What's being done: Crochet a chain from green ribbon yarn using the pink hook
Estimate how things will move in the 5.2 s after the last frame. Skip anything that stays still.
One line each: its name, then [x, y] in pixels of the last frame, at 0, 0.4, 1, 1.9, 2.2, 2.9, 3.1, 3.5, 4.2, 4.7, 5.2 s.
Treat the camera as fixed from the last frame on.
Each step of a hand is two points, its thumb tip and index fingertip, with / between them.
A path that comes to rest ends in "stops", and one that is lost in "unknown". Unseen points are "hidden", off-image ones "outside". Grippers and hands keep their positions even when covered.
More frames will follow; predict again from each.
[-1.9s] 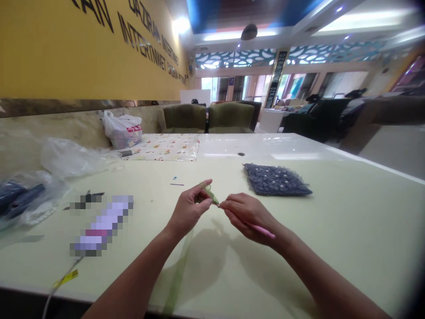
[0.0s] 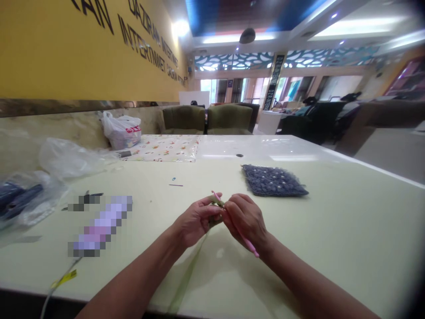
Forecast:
pink crochet hook: [236, 225] [246, 215] [241, 207] [238, 212] [240, 219] [239, 224] [243, 224] [246, 213] [248, 211] [250, 209] [252, 210]
green ribbon yarn chain: [216, 211] [208, 199] [220, 210] [223, 220] [222, 225] [212, 218] [203, 212] [211, 215] [215, 215] [214, 213] [210, 211]
left hand: [222, 210]/[224, 195] [211, 201]/[213, 186] [220, 205]/[217, 185] [219, 204]/[204, 178] [222, 210]/[207, 181] [211, 207]/[214, 186] [205, 202]/[210, 184] [214, 208]/[217, 187] [216, 203]/[222, 193] [213, 207]/[217, 189] [209, 203]/[214, 186]
right hand: [223, 210]/[226, 220] [229, 208]/[224, 212] [228, 201]/[224, 209] [222, 203]/[224, 214] [220, 207]/[226, 216] [224, 210]/[227, 217] [226, 210]/[228, 219] [228, 207]/[231, 218] [230, 205]/[222, 204] [232, 204]/[222, 207] [234, 204]/[222, 211]

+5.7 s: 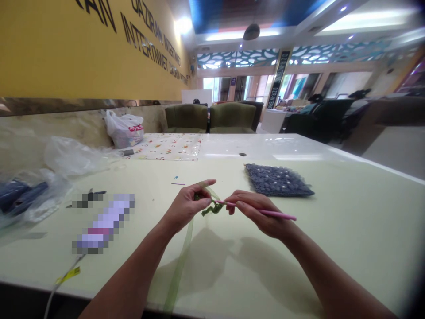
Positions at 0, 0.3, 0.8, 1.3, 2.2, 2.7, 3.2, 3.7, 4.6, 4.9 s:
pink crochet hook: [256, 211] [256, 212] [249, 219] [247, 204] [245, 204] [245, 202] [245, 201] [248, 202] [249, 208] [251, 206]
green ribbon yarn chain: [214, 208] [213, 207] [214, 210] [222, 209] [232, 212] [232, 209] [232, 207] [221, 211] stops
left hand: [213, 200]/[216, 181] [214, 200]/[216, 181] [217, 203]/[218, 185] [223, 204]/[213, 178] [221, 205]/[216, 179] [219, 199]/[216, 182] [217, 197]/[216, 179] [213, 196]/[214, 180] stops
right hand: [237, 203]/[225, 209] [236, 204]/[224, 210] [230, 208]/[224, 214] [229, 195]/[226, 202] [228, 196]/[231, 205] [230, 195]/[231, 202] [230, 197]/[226, 203] [233, 199]/[226, 205] stops

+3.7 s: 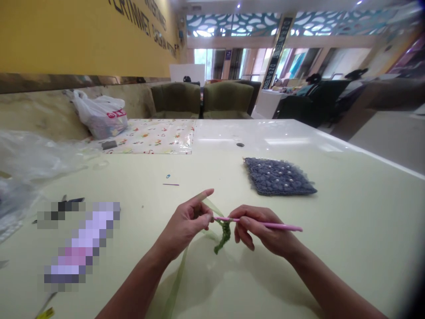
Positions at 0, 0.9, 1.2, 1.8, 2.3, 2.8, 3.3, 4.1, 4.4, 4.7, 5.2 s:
pink crochet hook: [258, 223] [259, 230] [261, 228] [249, 243] [249, 243] [258, 225] [252, 233] [247, 237] [247, 237] [241, 237] [239, 240]
green ribbon yarn chain: [224, 234] [220, 229] [221, 230] [220, 229] [223, 228] [215, 221] [227, 243] [230, 250] [229, 250] [228, 247] [224, 248]
left hand: [214, 214]/[214, 190] [211, 213]/[211, 190] [211, 213]/[211, 189] [218, 216]/[210, 188] [225, 224]/[225, 205] [213, 216]/[213, 194] [225, 223]/[221, 199] [230, 229]/[224, 204] [228, 231]/[214, 198] [228, 226]/[212, 200] [226, 229]/[210, 198]
right hand: [238, 218]/[230, 225] [238, 224]/[226, 229] [239, 220]/[229, 227] [228, 223]/[228, 230] [229, 230]/[231, 235] [240, 220]/[237, 232] [233, 222]/[234, 236] [228, 226]/[231, 235] [228, 226]/[232, 235] [225, 224]/[230, 233] [224, 224]/[230, 235]

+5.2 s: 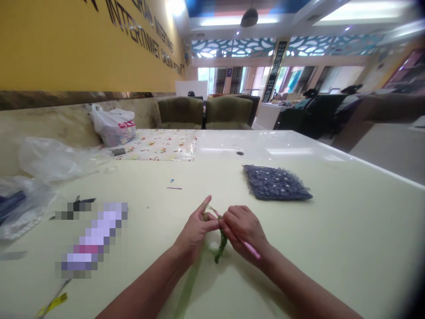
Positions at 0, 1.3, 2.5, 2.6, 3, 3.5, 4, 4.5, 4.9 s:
pink crochet hook: [236, 234] [251, 228] [254, 229] [253, 233] [254, 230] [251, 240] [242, 239] [257, 224] [247, 223]
green ribbon yarn chain: [222, 241] [222, 229] [215, 225] [214, 229] [216, 224] [215, 222] [221, 226] [219, 220] [237, 238]
left hand: [224, 223]/[210, 198] [221, 216]/[225, 202] [214, 212]/[218, 199] [215, 212]/[217, 199] [213, 210]/[216, 198] [215, 213]/[214, 197] [226, 221]/[226, 206] [214, 214]/[217, 199] [224, 221]/[222, 199]
right hand: [222, 219]/[228, 230] [233, 218]/[225, 219] [234, 221]/[220, 223] [233, 223]/[219, 223] [235, 221]/[219, 223] [229, 224]/[221, 226] [226, 222]/[228, 231] [238, 216]/[236, 225] [231, 215]/[231, 224]

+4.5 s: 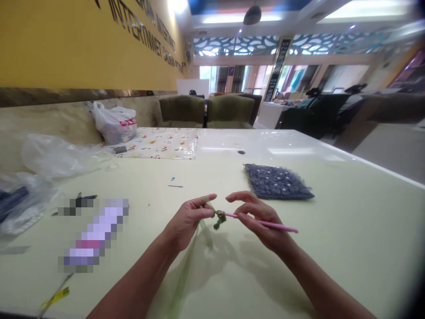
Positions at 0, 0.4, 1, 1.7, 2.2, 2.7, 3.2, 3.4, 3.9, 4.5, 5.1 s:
pink crochet hook: [258, 222] [248, 221] [246, 232] [245, 230] [244, 240] [255, 225] [247, 228] [247, 229] [253, 225] [261, 219] [253, 229]
green ribbon yarn chain: [220, 218] [237, 236] [230, 232] [229, 232] [222, 227] [213, 220] [232, 230] [229, 228] [234, 227] [224, 234] [219, 220]
left hand: [215, 212]/[218, 197] [225, 218]/[223, 197] [228, 220]/[223, 198] [227, 221]/[223, 198] [224, 220]/[224, 200] [214, 213]/[219, 196] [221, 207]/[231, 206] [219, 206]/[231, 214] [225, 215]/[234, 215] [221, 220]/[227, 209] [220, 216]/[223, 200]
right hand: [239, 214]/[237, 223] [232, 213]/[232, 222] [227, 219]/[230, 227] [228, 219]/[230, 227] [227, 223]/[229, 231] [236, 218]/[240, 232] [229, 216]/[225, 212] [230, 219]/[223, 213] [235, 217]/[229, 216] [245, 215]/[232, 222] [231, 219]/[226, 223]

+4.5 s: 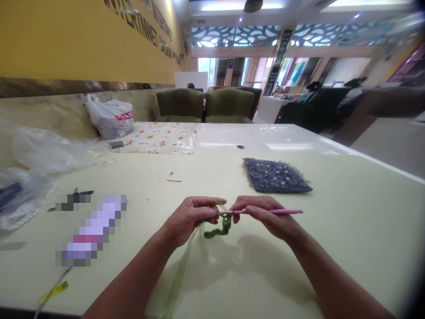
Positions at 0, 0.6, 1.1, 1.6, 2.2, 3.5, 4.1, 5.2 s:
pink crochet hook: [261, 212] [253, 222] [235, 227] [246, 221] [256, 210] [258, 204] [248, 220] [245, 222]
green ribbon yarn chain: [223, 227] [218, 213] [221, 211] [219, 221] [221, 212] [242, 207] [233, 233] [232, 232]
left hand: [220, 213]/[226, 202] [219, 210]/[222, 193] [223, 208]/[217, 189] [221, 212]/[223, 198] [217, 210]/[221, 198] [224, 211]/[226, 195] [225, 212]/[225, 197] [228, 212]/[226, 199]
right hand: [245, 208]/[231, 215] [231, 212]/[225, 216] [225, 212]/[226, 223] [228, 213]/[225, 215] [239, 206]/[238, 216] [240, 196]/[241, 207] [228, 210]/[232, 220] [228, 211]/[226, 218]

